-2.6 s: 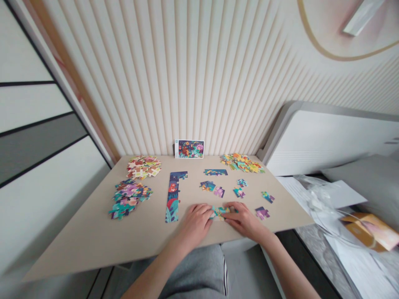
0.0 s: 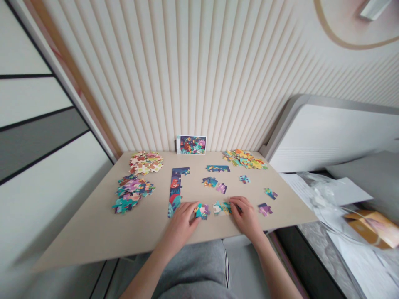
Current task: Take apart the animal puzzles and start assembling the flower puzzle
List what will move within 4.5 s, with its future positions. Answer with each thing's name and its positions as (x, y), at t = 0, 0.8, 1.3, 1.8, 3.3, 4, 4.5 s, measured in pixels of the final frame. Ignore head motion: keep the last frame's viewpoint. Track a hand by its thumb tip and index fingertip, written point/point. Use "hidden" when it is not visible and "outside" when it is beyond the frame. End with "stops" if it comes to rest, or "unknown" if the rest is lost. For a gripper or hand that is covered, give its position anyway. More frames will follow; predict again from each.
teal and purple flower puzzle piece: (201, 212) (200, 211) (200, 212) (202, 216) (190, 204) (198, 208) (202, 211)
purple, teal and white puzzle piece: hidden (245, 208) (249, 202) (251, 204) (208, 210) (206, 213) (209, 213)
left hand: (197, 216)/(201, 204) (196, 216)/(200, 203) (196, 216)/(200, 204) (198, 220)/(206, 209) (189, 209)/(188, 199) (192, 213)/(195, 202) (199, 221)/(206, 215)
right hand: (233, 204)/(228, 202) (242, 203)/(238, 199) (249, 213)/(245, 204) (229, 212)/(226, 204) (215, 218)/(209, 214) (206, 207)/(202, 204) (208, 217)/(205, 206)

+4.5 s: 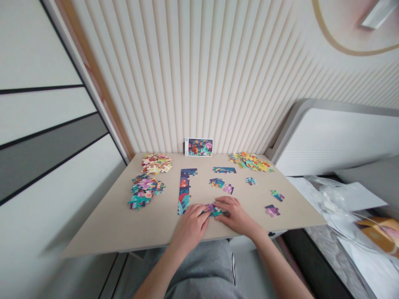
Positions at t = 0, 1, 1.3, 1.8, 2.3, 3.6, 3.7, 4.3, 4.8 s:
purple, teal and white puzzle piece: (218, 212) (220, 209) (222, 207) stops
left hand: (208, 219)/(215, 213) (213, 226)/(220, 218) (204, 230)/(211, 227) (174, 215)/(187, 204) stops
right hand: (217, 215)/(213, 205) (225, 217)/(216, 209) (226, 213)/(216, 207) (226, 213)/(219, 211) (233, 200)/(228, 197) (228, 191)/(227, 183) (221, 190)/(220, 181) (224, 188)/(222, 180) (229, 185)/(226, 179)

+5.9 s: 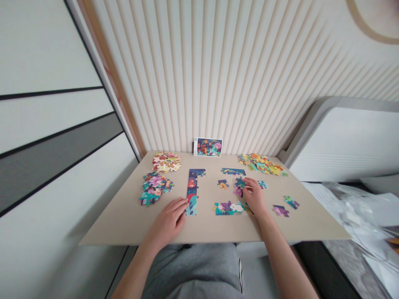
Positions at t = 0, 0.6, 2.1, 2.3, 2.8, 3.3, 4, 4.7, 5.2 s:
left hand: (184, 214)/(192, 204) (184, 214)/(192, 204) (171, 188)/(170, 174) (171, 190)/(170, 175) (168, 191)/(170, 181) (190, 215)/(195, 205) stops
right hand: (245, 188)/(241, 181) (244, 188)/(239, 182) (242, 188)/(238, 185) (242, 188)/(238, 185) (247, 189)/(243, 183) (248, 208)/(242, 203) (247, 221)/(240, 214) stops

